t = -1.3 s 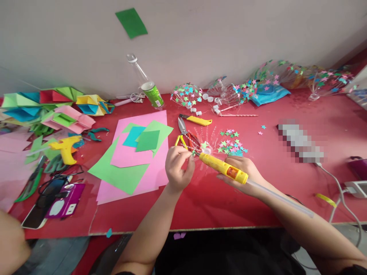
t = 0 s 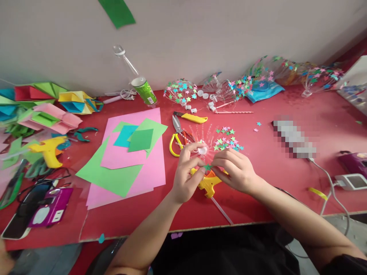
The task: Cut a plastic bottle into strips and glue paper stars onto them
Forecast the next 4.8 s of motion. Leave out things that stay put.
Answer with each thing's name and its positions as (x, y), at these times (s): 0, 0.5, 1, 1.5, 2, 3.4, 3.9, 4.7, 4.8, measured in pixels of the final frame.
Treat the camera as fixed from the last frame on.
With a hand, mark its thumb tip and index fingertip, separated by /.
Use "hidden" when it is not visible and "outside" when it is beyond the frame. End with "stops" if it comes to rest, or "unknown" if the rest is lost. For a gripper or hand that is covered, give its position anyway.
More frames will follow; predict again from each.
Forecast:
green paper star: (208, 167) (222, 152) (210, 143) (210, 149) (208, 155) stops
left hand: (202, 166)/(205, 173) (200, 158)/(200, 154) (210, 155)/(202, 150) (207, 154)/(204, 152) (204, 156)/(207, 154) (205, 159)/(206, 160) stops
right hand: (215, 168)/(210, 168) (226, 153)/(225, 159) (212, 145)/(215, 146) (212, 151)/(216, 153) (212, 157)/(213, 160) (213, 160)/(210, 164) (211, 159)/(210, 163) stops

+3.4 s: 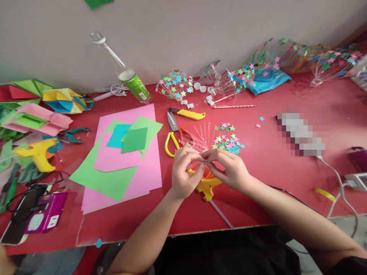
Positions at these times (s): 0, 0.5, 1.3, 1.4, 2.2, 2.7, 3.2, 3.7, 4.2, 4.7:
clear plastic bottle top cut into strips: (200, 150) (200, 150) (202, 150) (202, 150) (203, 150) (203, 150) (203, 150) (204, 152) (205, 155) (208, 154)
green paper star: (205, 160) (202, 161) (203, 161) (203, 160) hidden hidden hidden (205, 161) (204, 157) (217, 152)
left hand: (202, 162)/(203, 163) (201, 161)/(201, 163) (201, 160)/(203, 161) (202, 160)/(203, 161) (203, 157)/(202, 158) (201, 155)/(200, 160) (199, 153)/(199, 159) (201, 156)/(204, 159) (198, 156)/(202, 154) (197, 157)/(195, 148)
right hand: (210, 163)/(207, 168) (208, 162)/(207, 167) (208, 160)/(206, 163) (208, 159)/(206, 163) (209, 157)/(205, 159) (208, 158)/(203, 159) (207, 159)/(202, 158) (207, 160)/(201, 159) (209, 157)/(207, 159) (217, 152)/(213, 150)

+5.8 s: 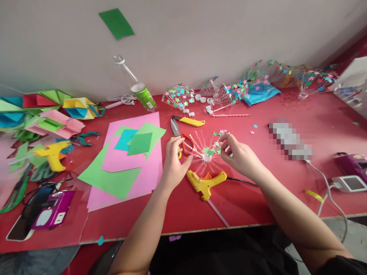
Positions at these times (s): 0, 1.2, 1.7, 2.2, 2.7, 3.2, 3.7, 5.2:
green paper star: (210, 152) (210, 152) (210, 152) (210, 152) (197, 144) stops
left hand: (191, 155)/(186, 139) (184, 136)/(186, 133) (182, 148)/(176, 138) (184, 140)/(181, 131) (195, 153)/(197, 148) (195, 156)/(197, 148) (198, 158)/(198, 149) (198, 157)/(197, 148)
right hand: (224, 153)/(219, 144) (208, 158)/(205, 156) (219, 143)/(215, 142) (210, 149)/(206, 146) (203, 147)/(201, 147) (205, 145)/(203, 146) (206, 147)/(203, 147) (206, 148)/(200, 145)

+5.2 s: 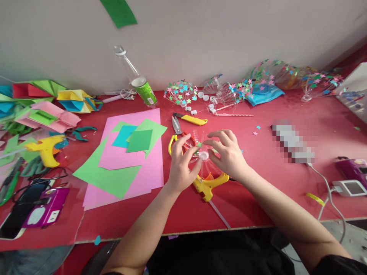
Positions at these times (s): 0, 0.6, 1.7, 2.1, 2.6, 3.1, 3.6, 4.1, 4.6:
clear plastic bottle top cut into strips: (204, 155) (204, 156) (204, 157) (203, 156) (204, 156) (205, 156) (202, 149) (195, 151) (192, 152)
green paper star: (200, 145) (202, 148) (204, 146) (202, 143) (202, 143) (202, 143) (202, 129) (214, 130) (196, 125)
left hand: (201, 158)/(201, 148) (201, 157)/(201, 148) (189, 151)/(186, 141) (190, 150)/(188, 141) (199, 156)/(193, 142) (196, 155)/(193, 144) (169, 140)/(171, 137) (196, 155)/(194, 145) (192, 155)/(192, 147)
right hand: (210, 148)/(203, 145) (211, 145)/(207, 145) (208, 148)/(208, 150) (205, 145)/(206, 146) (217, 141)/(216, 144) (210, 150)/(208, 153) (214, 136)/(212, 139) (211, 145)/(207, 146) (211, 151)/(206, 152)

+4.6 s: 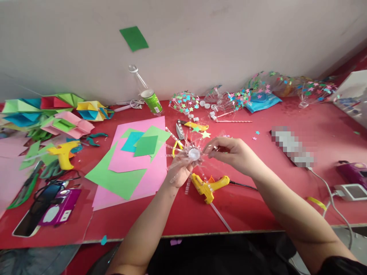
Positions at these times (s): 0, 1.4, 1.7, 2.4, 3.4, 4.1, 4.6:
green paper star: (197, 130) (195, 139) (194, 143) (189, 147) (200, 149) (189, 145) (190, 143)
right hand: (211, 153)/(206, 154) (210, 154)/(203, 151) (217, 151)/(211, 147) (225, 147)/(220, 150) (216, 153)/(211, 156) (223, 151)/(218, 154) (212, 150)/(214, 128)

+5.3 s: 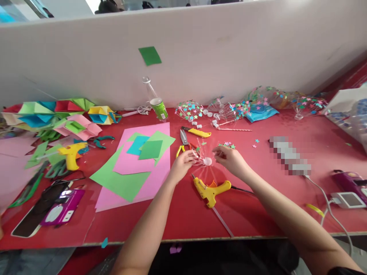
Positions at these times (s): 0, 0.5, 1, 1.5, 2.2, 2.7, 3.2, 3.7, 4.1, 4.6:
yellow hot glue gun: (210, 192) (210, 192) (210, 192) (210, 192) (210, 192) (210, 192) (208, 192) (205, 199) (220, 175) (224, 171)
green paper star: hidden hidden hidden hidden (230, 150) (214, 161) (192, 159) (190, 157) (190, 156) (195, 158)
left hand: (196, 163)/(195, 152) (194, 155)/(192, 151) (187, 149)/(186, 150) (180, 146)/(181, 150) (181, 148)/(181, 149) (214, 165)/(213, 166) (190, 158)/(189, 160) (189, 158)/(188, 161) (189, 157)/(188, 160) (194, 158)/(194, 161)
right hand: (218, 157)/(213, 154) (217, 156)/(217, 149) (225, 159)/(224, 161) (224, 157)/(225, 158) (231, 150)/(231, 155) (219, 160)/(220, 167) (222, 198)/(218, 201) (223, 198)/(206, 195) (220, 176)/(219, 176) (218, 176)/(227, 182)

